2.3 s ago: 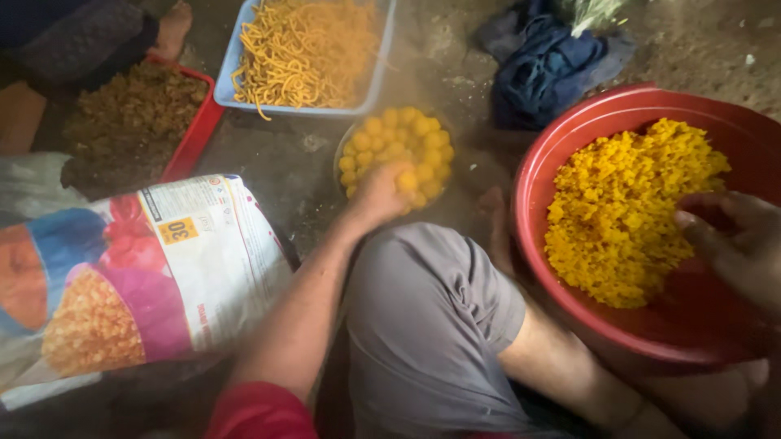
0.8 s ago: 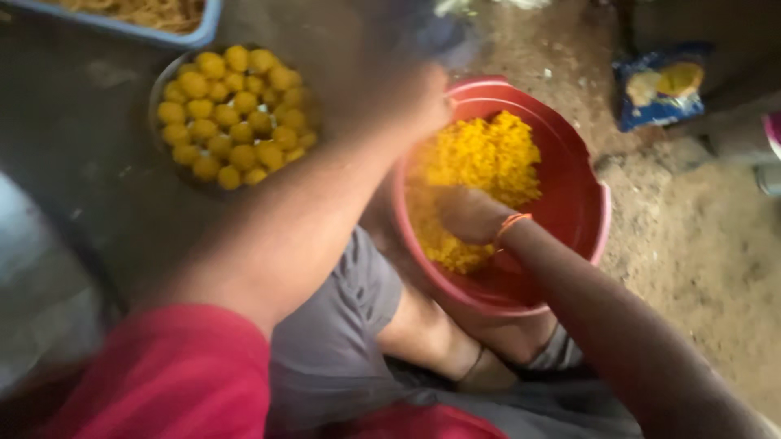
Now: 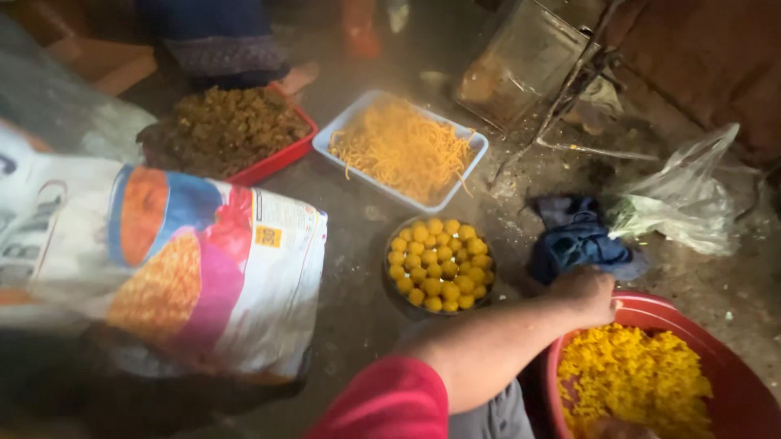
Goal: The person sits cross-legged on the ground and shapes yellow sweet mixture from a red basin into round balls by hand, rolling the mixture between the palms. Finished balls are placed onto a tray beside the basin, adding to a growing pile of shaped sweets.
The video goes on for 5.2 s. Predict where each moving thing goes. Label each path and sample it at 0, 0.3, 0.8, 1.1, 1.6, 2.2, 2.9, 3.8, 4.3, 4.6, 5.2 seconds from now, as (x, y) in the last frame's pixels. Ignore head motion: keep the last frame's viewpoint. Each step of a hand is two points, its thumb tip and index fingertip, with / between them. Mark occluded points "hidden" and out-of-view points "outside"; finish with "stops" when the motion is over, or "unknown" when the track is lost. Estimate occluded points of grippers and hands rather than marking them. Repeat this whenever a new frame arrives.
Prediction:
yellow sweet ball: hidden (732, 412) outside outside (713, 436) outside (703, 435) (698, 427) (696, 423) (688, 409) (678, 408)
left hand: (619, 302)/(606, 288) (713, 360)/(683, 357) outside outside outside/(760, 435) (744, 437)/(742, 401) outside/(776, 403) outside/(716, 386) (709, 395)/(702, 381) (686, 366)/(698, 389) (716, 387)/(682, 406)
right hand: (608, 381)/(608, 377) (780, 393)/(753, 376) (738, 433)/(697, 420) outside/(693, 433) (745, 438)/(704, 408) (745, 435)/(709, 403) (741, 419)/(691, 387) unknown

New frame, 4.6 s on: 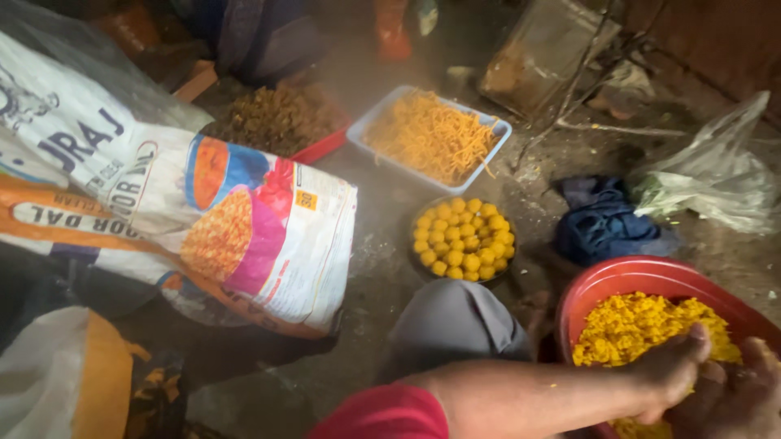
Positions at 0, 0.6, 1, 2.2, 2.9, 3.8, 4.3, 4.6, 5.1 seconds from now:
yellow sweet ball: (714, 372) (695, 359) (675, 377) (666, 356) (664, 346) (662, 333) hidden hidden hidden
left hand: (711, 327)/(727, 354) (734, 336)/(699, 357) (735, 356)/(698, 379) (715, 313)/(674, 338) (708, 320)/(699, 326) (661, 306)/(669, 306) outside (762, 406)/(766, 401) outside
right hand: (714, 350)/(739, 349) (756, 382)/(757, 391) (683, 405)/(696, 383) (704, 393)/(706, 399) outside/(780, 409) (777, 409)/outside outside/(761, 386) outside/(780, 392) outside

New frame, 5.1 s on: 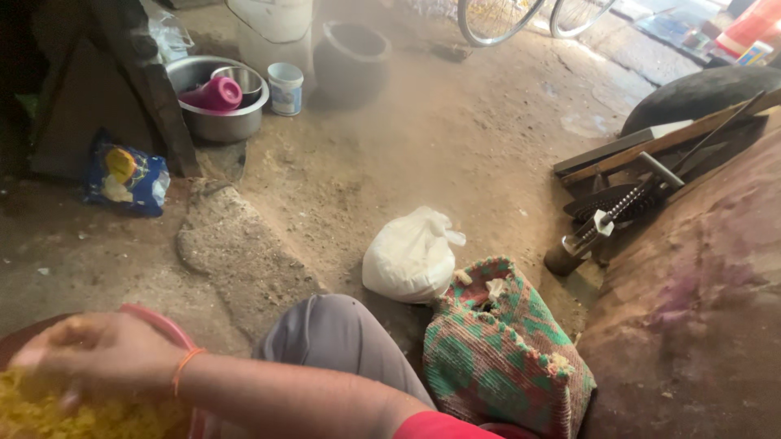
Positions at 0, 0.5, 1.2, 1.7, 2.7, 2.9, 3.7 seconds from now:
left hand: (135, 357)/(126, 339) (41, 428)/(22, 395) outside outside outside outside outside
right hand: (24, 370)/(29, 371) (83, 413)/(74, 402) (80, 342)/(79, 317) (56, 361)/(62, 340) (76, 341)/(60, 349) (67, 336)/(66, 352) (59, 333)/(88, 350)

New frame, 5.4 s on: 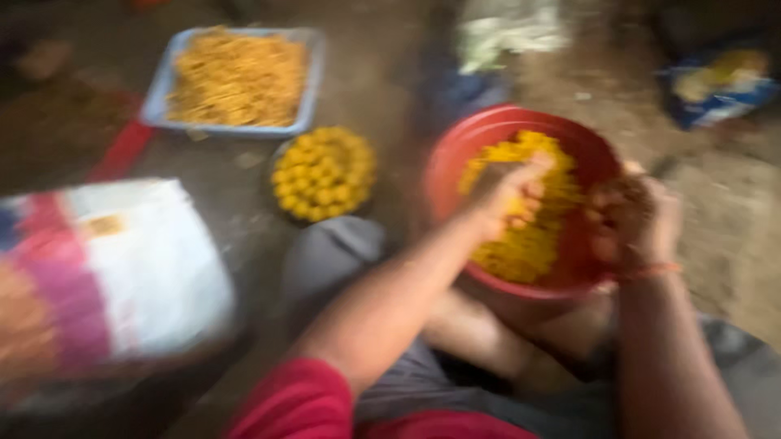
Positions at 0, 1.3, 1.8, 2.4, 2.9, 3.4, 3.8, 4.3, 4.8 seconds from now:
yellow sweet ball: (517, 205) (301, 195) (288, 165) hidden hidden hidden hidden hidden hidden
yellow sweet ball: hidden hidden hidden hidden hidden hidden hidden (524, 219) (543, 214)
left hand: (541, 157)/(539, 177) (306, 172)/(318, 175) (296, 149)/(297, 160) (530, 135)/(550, 165) (506, 121)/(501, 129) (460, 127)/(447, 128) (457, 127)/(448, 137) (478, 123)/(470, 116) (559, 194)/(557, 178)
right hand: (632, 164)/(613, 180) (560, 201)/(565, 203) (554, 195)/(560, 196) (520, 201)/(516, 171) (505, 204)/(507, 187) (485, 244)/(485, 240) (435, 231)/(438, 229) (538, 171)/(521, 195) (561, 187)/(549, 178)

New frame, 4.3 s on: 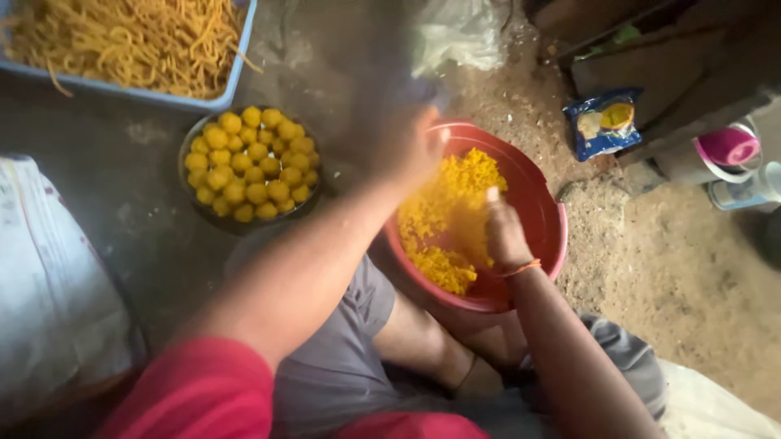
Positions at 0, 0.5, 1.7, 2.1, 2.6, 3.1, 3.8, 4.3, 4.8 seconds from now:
yellow sweet ball: (473, 232) (493, 231) (495, 234) (476, 243) (518, 213) (506, 210) (495, 229) (511, 209) (505, 222)
left hand: (444, 137)/(434, 128) (517, 217)/(511, 201) (519, 225)/(505, 225) (498, 220)/(496, 200) (534, 224)/(518, 168) (470, 190)/(465, 193) (523, 221)/(529, 177) (499, 191)/(487, 165) (525, 220)/(511, 167)
right hand: (492, 190)/(470, 209) (505, 205)/(495, 196) (499, 221)/(479, 218) (491, 218)/(475, 215) (494, 206)/(488, 202) (537, 207)/(516, 195) (494, 215)/(479, 211) (532, 208)/(514, 194) (525, 203)/(505, 203)

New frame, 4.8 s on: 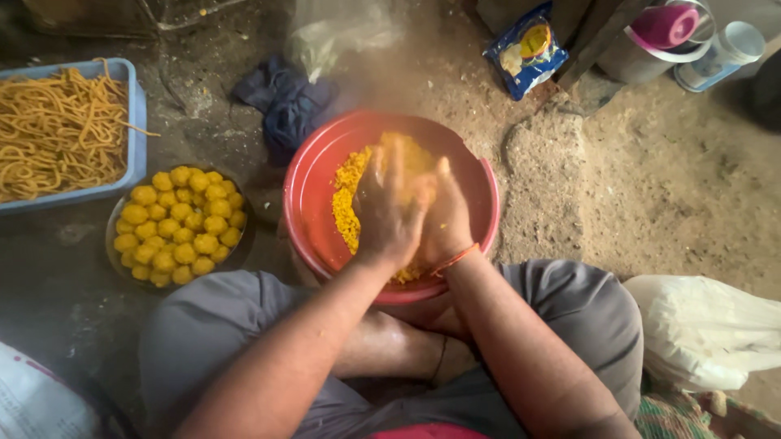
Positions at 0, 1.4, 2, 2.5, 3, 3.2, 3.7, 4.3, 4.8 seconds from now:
yellow sweet ball: (415, 195) (399, 206) (367, 193) (377, 202) (367, 170) (365, 189) (381, 211) (359, 190) (380, 180)
small yellow sweet lump: hidden hidden hidden hidden (444, 165) (444, 160) hidden hidden (430, 186)
left hand: (423, 188)/(392, 140) (376, 162)/(393, 171) (374, 146)/(373, 186) (392, 165)/(386, 201) (361, 146)/(367, 145) (370, 162)/(371, 159) (409, 192)/(413, 183) (383, 164)/(379, 168) (389, 148)/(392, 159)
right hand: (435, 167)/(416, 174) (401, 221)/(399, 197) (399, 195)/(411, 189) (398, 215)/(396, 204) (456, 157)/(438, 151) (441, 159)/(431, 175) (407, 210)/(414, 191) (421, 204)/(426, 197) (437, 175)/(431, 169)

